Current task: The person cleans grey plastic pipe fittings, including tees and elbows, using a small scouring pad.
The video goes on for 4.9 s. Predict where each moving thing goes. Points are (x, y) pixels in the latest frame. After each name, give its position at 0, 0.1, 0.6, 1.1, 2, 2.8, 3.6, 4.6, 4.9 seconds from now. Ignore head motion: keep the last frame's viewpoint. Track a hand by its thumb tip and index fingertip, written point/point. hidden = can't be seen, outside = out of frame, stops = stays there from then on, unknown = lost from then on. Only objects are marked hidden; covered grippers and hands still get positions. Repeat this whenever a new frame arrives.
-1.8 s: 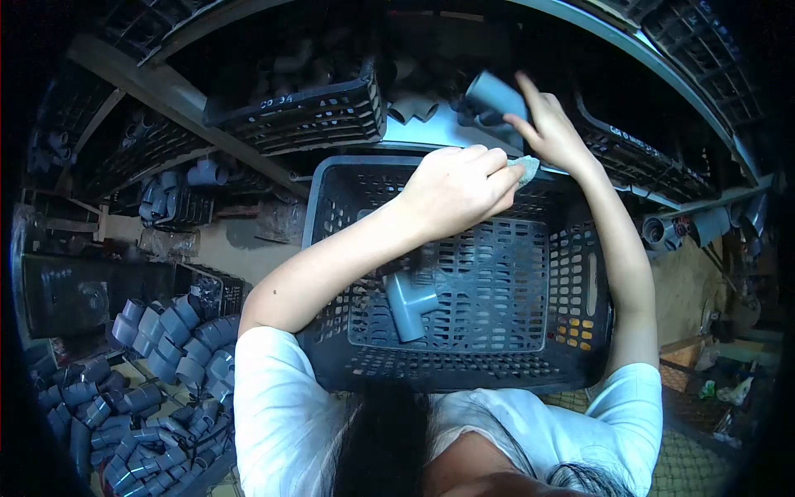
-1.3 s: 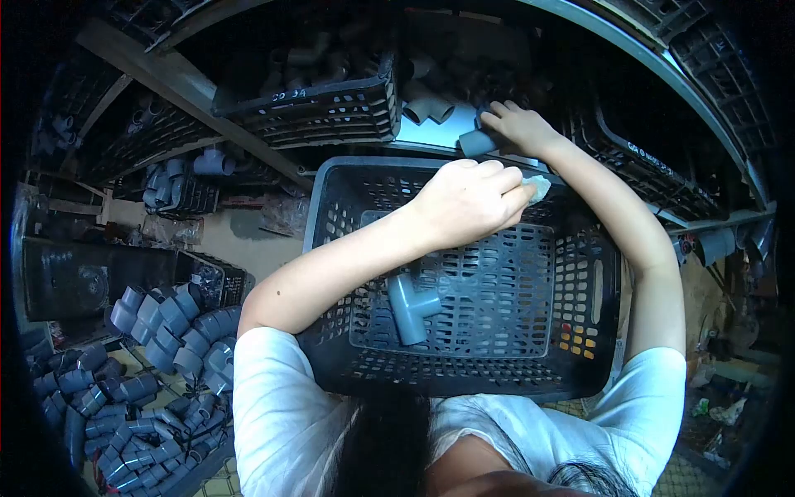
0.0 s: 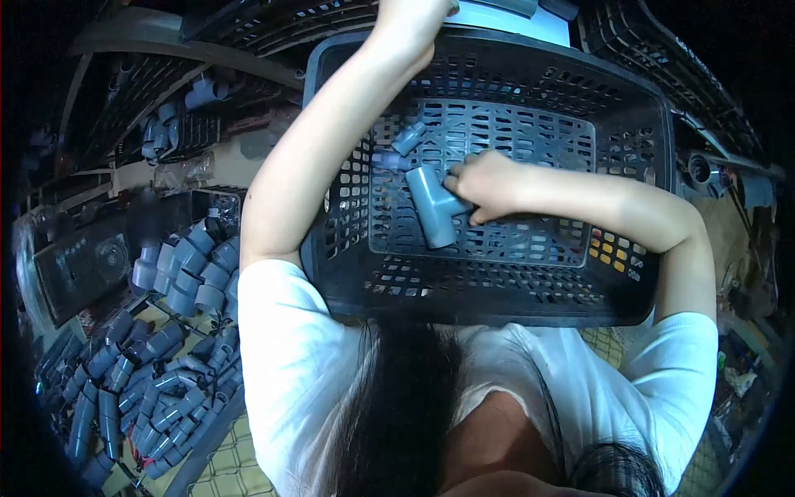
small grey-green scouring pad: hidden hidden outside outside (592, 12) (623, 69) (623, 7) (606, 53) outside
large grey plastic pipe tee: (435, 206) (434, 207) outside outside outside (582, 26) (573, 35) (590, 17) (600, 11)
right hand: (474, 222)/(463, 187) (467, 217)/(454, 187) outside outside outside outside outside outside outside

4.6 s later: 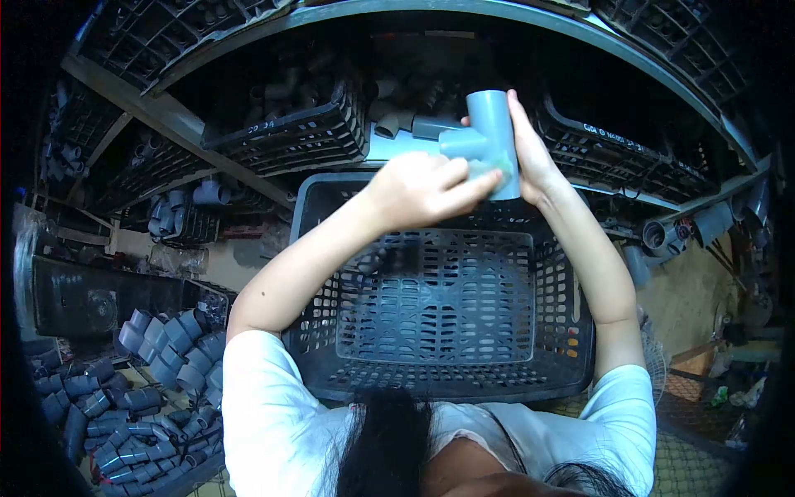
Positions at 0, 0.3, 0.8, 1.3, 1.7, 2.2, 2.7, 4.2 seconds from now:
small grey-green scouring pad: (492, 174) (468, 118) (474, 124) (495, 145) (494, 157) hidden hidden (487, 152)
large grey plastic pipe tee: (489, 143) (491, 137) (488, 138) (500, 126) (505, 108) (547, 97) (519, 102) (497, 151)
left hand: (468, 191)/(500, 178) (469, 154)/(478, 123) (458, 154)/(482, 128) (467, 162)/(490, 157) (473, 168)/(492, 171) (480, 152)/(490, 149) (466, 146)/(470, 142) (475, 134)/(490, 125)
right hand: (511, 91)/(463, 120) (513, 92)/(479, 104) (509, 91)/(462, 103) (511, 102)/(482, 104) (527, 97)/(499, 99) (547, 94)/(522, 92) (525, 99)/(502, 99) (507, 112)/(478, 126)

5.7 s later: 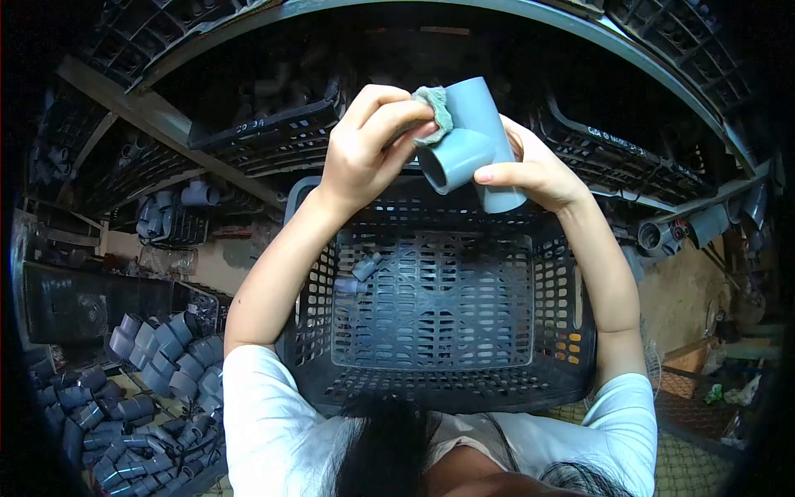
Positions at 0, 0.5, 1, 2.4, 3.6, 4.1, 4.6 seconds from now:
small grey-green scouring pad: (434, 113) (437, 124) (478, 156) (447, 114) (498, 193) (478, 158) (482, 182)
large grey plastic pipe tee: (475, 145) (466, 135) (453, 133) (472, 155) (483, 147) (511, 133) (525, 120)
left hand: (432, 130)/(433, 112) (435, 135)/(437, 116) (462, 170)/(485, 150) (437, 144)/(462, 116) (483, 199)/(509, 184) (469, 173)/(472, 155) (474, 183)/(483, 145)
right hand: (475, 184)/(458, 114) (462, 177)/(464, 101) (463, 178)/(476, 93) (493, 113)/(443, 147) (501, 101)/(466, 126) (527, 91)/(498, 102) (506, 115)/(539, 85)

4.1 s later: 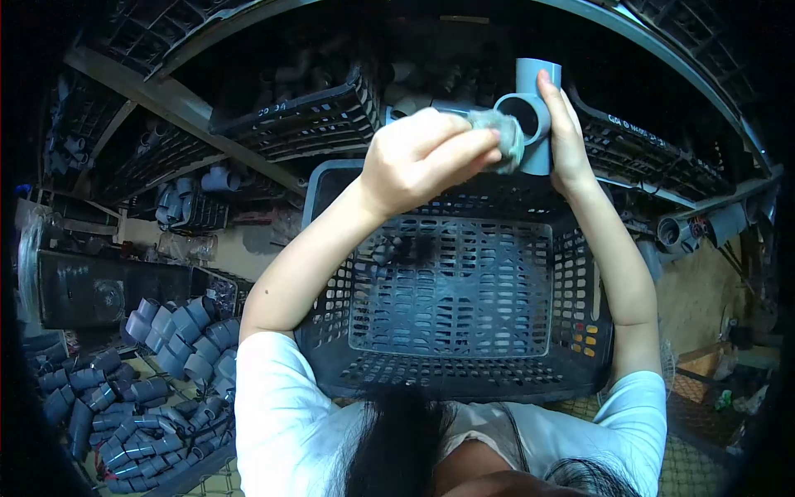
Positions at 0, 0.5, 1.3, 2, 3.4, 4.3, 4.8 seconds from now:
small grey-green scouring pad: (499, 138) (504, 164) (361, 56) (348, 57) (407, 74) (485, 130) (469, 116)
large grey plastic pipe tee: (532, 117) (545, 103) (465, 69) hidden hidden hidden hidden
small grey plastic pipe fitting: (385, 251) (385, 251) (385, 251) (385, 251) hidden (484, 105) (490, 121)
left hand: (491, 153)/(493, 134) (495, 166)/(504, 128) (344, 58)/(347, 43) (327, 60)/(334, 44) (389, 68)/(399, 42) (467, 156)/(508, 127) (462, 130)/(481, 95)
right hand: (547, 75)/(519, 87) (526, 97)/(558, 69) (451, 49)/(470, 39) (428, 54)/(447, 45) (408, 240)/(385, 227) (506, 116)/(480, 97) (500, 120)/(484, 96)

